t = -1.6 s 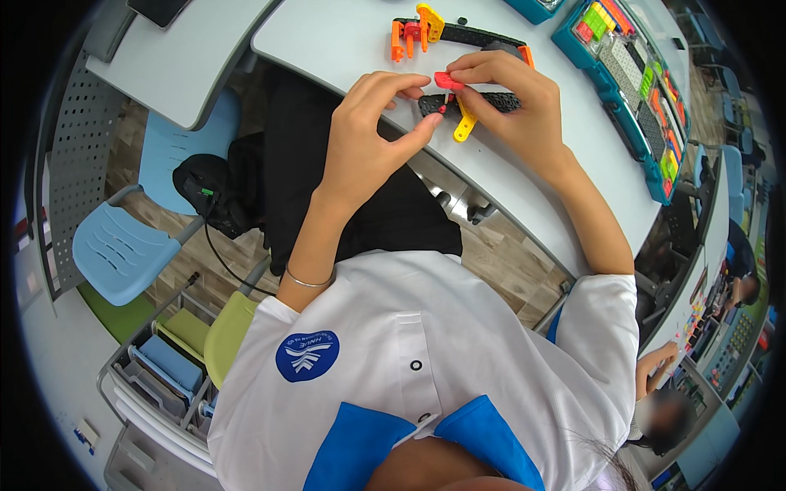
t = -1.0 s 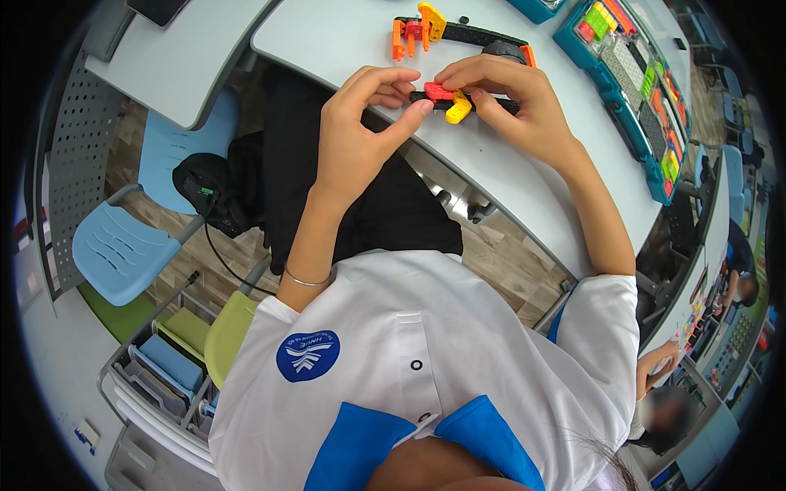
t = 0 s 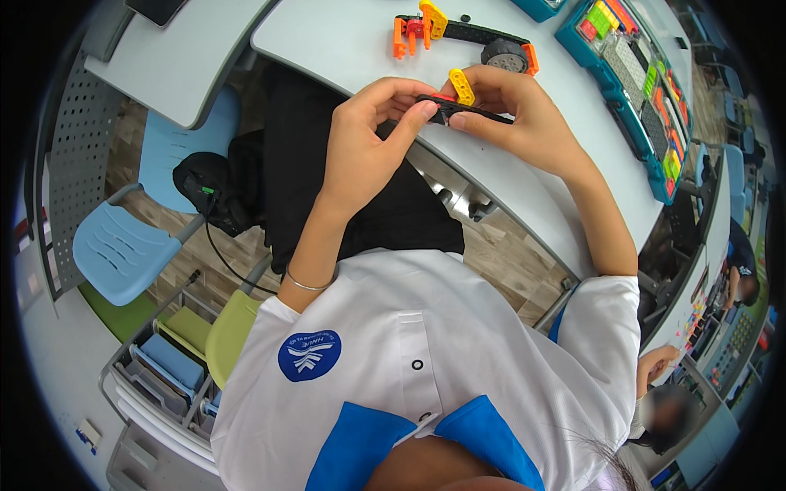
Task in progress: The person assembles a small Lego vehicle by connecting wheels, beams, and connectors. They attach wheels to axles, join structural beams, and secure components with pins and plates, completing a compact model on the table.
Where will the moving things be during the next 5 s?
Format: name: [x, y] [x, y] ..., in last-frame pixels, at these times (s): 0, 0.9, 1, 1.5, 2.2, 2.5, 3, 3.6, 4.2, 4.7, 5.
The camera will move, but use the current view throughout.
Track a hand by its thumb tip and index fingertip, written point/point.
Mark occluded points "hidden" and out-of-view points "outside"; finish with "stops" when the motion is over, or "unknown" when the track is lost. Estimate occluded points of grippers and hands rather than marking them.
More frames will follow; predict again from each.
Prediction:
toy vehicle chassis with black tire: [464, 33] [464, 33] [464, 33] [458, 28] [453, 36] [452, 38] [441, 43] [459, 67] [452, 57] [453, 68] [455, 85]
black perforated beam with yellow arm: [464, 109] [447, 64] [449, 62] [455, 57] [459, 58] [458, 58] [451, 74] [452, 113] [455, 77] [456, 75] [458, 110]
left hand: [431, 107]/[433, 95] [393, 74]/[388, 25] [400, 70]/[390, 17] [417, 65]/[405, 9] [419, 65]/[406, 10] [418, 65]/[409, 18] [426, 83]/[405, 4] [459, 114]/[455, 27] [385, 51]/[370, 16] [386, 55]/[382, 27] [392, 90]/[386, 26]
right hand: [454, 121]/[449, 97] [466, 74]/[472, 61] [468, 70]/[473, 59] [477, 66]/[481, 55] [476, 62]/[485, 46] [474, 63]/[481, 47] [482, 73]/[478, 57] [481, 84]/[461, 68] [492, 77]/[496, 38] [494, 81]/[486, 50] [492, 115]/[490, 63]

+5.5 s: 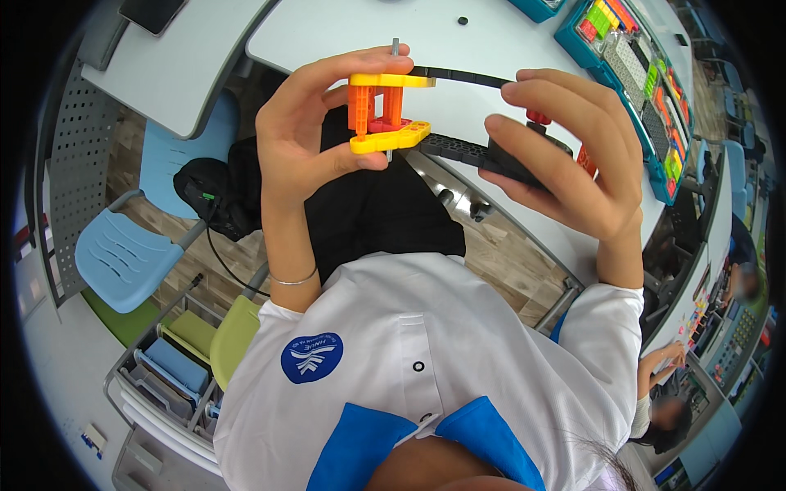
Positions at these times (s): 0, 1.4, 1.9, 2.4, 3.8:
toy vehicle chassis with black tire: [457, 119] [458, 109] [482, 151] [470, 140] [478, 146]
black perforated beam with yellow arm: [461, 151] [463, 137] [467, 176] [483, 180] [475, 180]
left hand: [386, 169]/[373, 60] [415, 147]/[397, 61] [469, 182]/[460, 95] [465, 180]/[448, 93] [476, 192]/[483, 105]
right hand: [498, 159]/[497, 119] [491, 155]/[517, 48] [479, 180]/[485, 85] [493, 203]/[488, 69] [483, 185]/[478, 82]

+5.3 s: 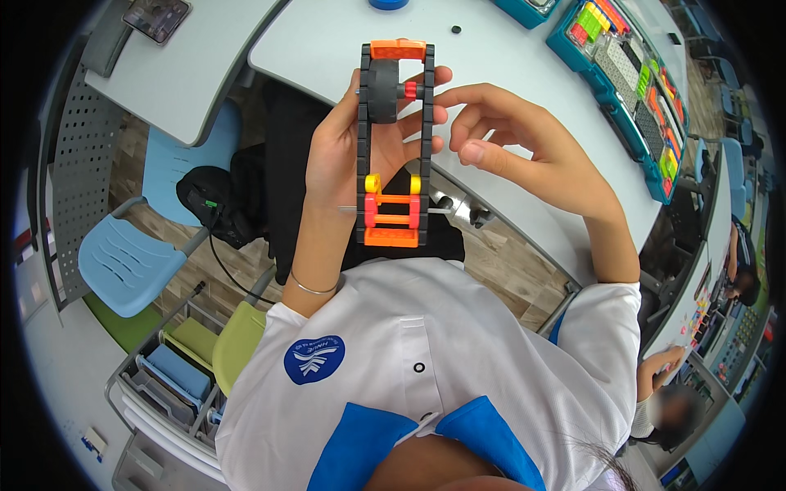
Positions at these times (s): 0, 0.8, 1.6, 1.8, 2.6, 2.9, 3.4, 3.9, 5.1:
toy vehicle chassis with black tire: [395, 142] [397, 145] [394, 91] [412, 78] [415, 80] [377, 81] [376, 80] [371, 72] [427, 38]
black perforated beam with yellow arm: [364, 142] [366, 145] [394, 91] [412, 80] [406, 58] [375, 59] [376, 59] hidden hidden
blue plastic wheel: [388, 2] [388, 2] [388, 2] [388, 2] [388, 2] [388, 2] [388, 2] [388, 2] outside
small black bushing: [456, 29] [456, 29] [456, 29] [456, 29] [456, 29] [456, 29] [460, 27] [467, 68] hidden
left hand: [343, 75]/[411, 49] [332, 67]/[416, 47] [336, 62]/[333, 47] [358, 67]/[352, 48] [355, 74]/[371, 70] [322, 63]/[322, 56] [341, 101]/[303, 43] [341, 79]/[319, 65] outside
right hand: [464, 154]/[442, 109] [441, 152]/[424, 106] [462, 131]/[424, 72] [456, 103]/[450, 53] [478, 72]/[480, 45] [458, 91]/[460, 72] [455, 35]/[455, 22] [466, 71]/[470, 62] [467, 67]/[475, 55]

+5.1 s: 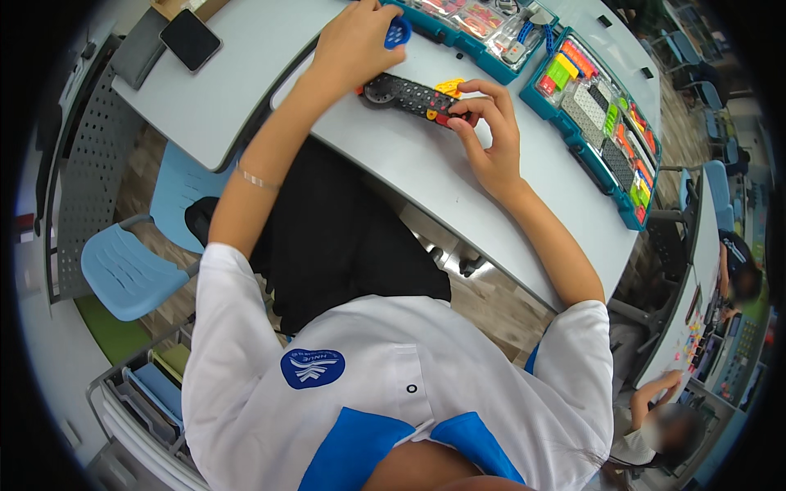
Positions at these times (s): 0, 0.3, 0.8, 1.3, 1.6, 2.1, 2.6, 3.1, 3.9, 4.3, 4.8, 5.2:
toy vehicle chassis with black tire: [415, 97] [394, 100] [377, 85] [382, 84] [382, 83] [383, 84] [387, 78] [358, 89] [346, 121] [349, 123] [423, 131] [420, 129]
blue plastic wheel: [394, 32] [427, 99] [430, 122] [438, 124] [440, 117] [445, 116] [441, 113] [448, 115] [449, 137] [455, 133] stops
left hand: [398, 48]/[397, 16] [423, 118]/[445, 74] [421, 143]/[449, 102] [429, 143]/[459, 104] [433, 136]/[457, 96] [439, 134]/[459, 93] [435, 131]/[460, 94] [439, 136]/[468, 90] [447, 157]/[466, 105] [452, 156]/[470, 102] [458, 155]/[468, 101] [453, 135]/[457, 109]
right hand: [447, 122]/[454, 111] [447, 121]/[451, 110] [469, 105]/[465, 97] [479, 98]/[470, 95] [483, 95]/[470, 91] unknown

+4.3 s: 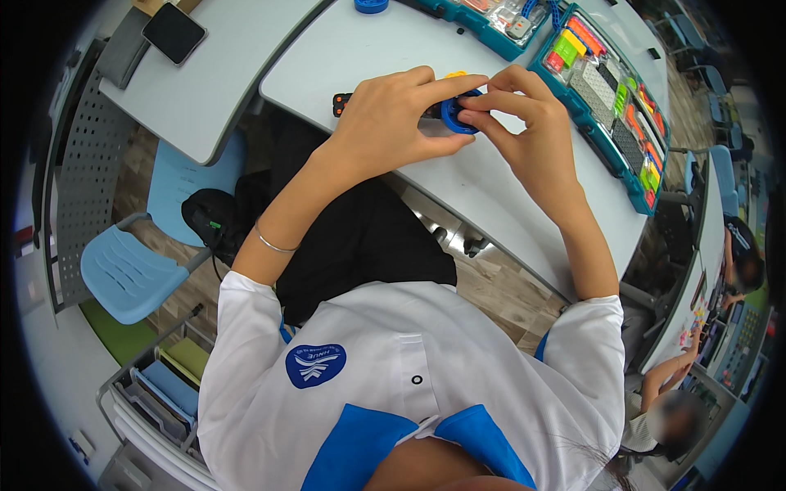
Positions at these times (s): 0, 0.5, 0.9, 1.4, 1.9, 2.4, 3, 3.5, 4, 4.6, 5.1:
toy vehicle chassis with black tire: [346, 103] [427, 110] [424, 108] [426, 107] [419, 86] [392, 71] [392, 62] [392, 62] [392, 62] [398, 77] [396, 80]
blue plastic wheel: [461, 112] [466, 105] [465, 110] [465, 120] [451, 110] [395, 108] [373, 104] [373, 104] [373, 104] [381, 113] [373, 115]
blue plastic wheel: [371, 2] [371, 2] [371, 2] [371, 2] [371, 2] [371, 2] outside outside [436, 33] [467, 43] [456, 61]
small black bushing: [461, 31] [461, 31] [461, 31] [461, 31] [461, 31] [459, 32] hidden hidden [458, 50] hidden hidden
left hand: [458, 136]/[477, 79] [465, 135]/[474, 78] [459, 114]/[463, 86] [451, 119]/[467, 95] [436, 114]/[445, 70] [378, 105]/[404, 79] [387, 10]/[370, 7] outside/[365, 1] [428, 50]/[427, 37] [353, 64]/[387, 48] [362, 97]/[374, 79]
right hand: [469, 120]/[471, 104] [487, 104]/[484, 72] [476, 111]/[465, 79] [471, 122]/[465, 84] [483, 71]/[472, 61] [457, 42]/[461, 32] [444, 59]/[450, 56] [442, 60]/[447, 57] [468, 45]/[446, 48] [473, 41]/[446, 48] [457, 52]/[435, 78]

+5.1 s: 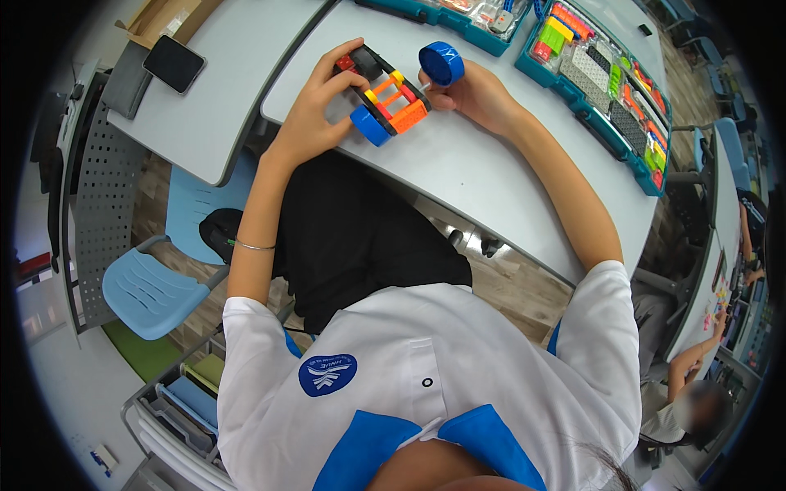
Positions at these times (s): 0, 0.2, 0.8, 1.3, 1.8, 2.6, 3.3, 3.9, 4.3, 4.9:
toy vehicle chassis with black tire: [383, 90] [384, 93] [382, 95] [385, 88] [396, 85] [415, 95] [421, 90] [421, 89] [420, 97] [410, 114]
blue plastic wheel: [370, 125] [370, 130] [370, 134] [381, 149] [378, 144] hidden hidden hidden hidden [408, 146]
blue plastic wheel: [441, 64] [433, 74] [432, 84] [402, 118] [404, 110] [412, 120] [414, 119] [412, 123] [423, 125] [427, 128]
left hand: [358, 109]/[366, 90] [357, 111]/[369, 90] [358, 110]/[369, 93] [377, 105]/[387, 90] [419, 140]/[399, 85] [425, 152]/[408, 92] [427, 152]/[415, 93] [429, 153]/[418, 93] [435, 158]/[423, 95] [440, 167]/[428, 97]
right hand: [443, 55]/[424, 83] [435, 60]/[417, 85] [430, 71]/[426, 104] [401, 100]/[406, 114] [405, 93]/[423, 111] [423, 114]/[414, 100] [435, 118]/[430, 110] [437, 135]/[437, 125] [439, 126]/[436, 110] [444, 130]/[439, 118]

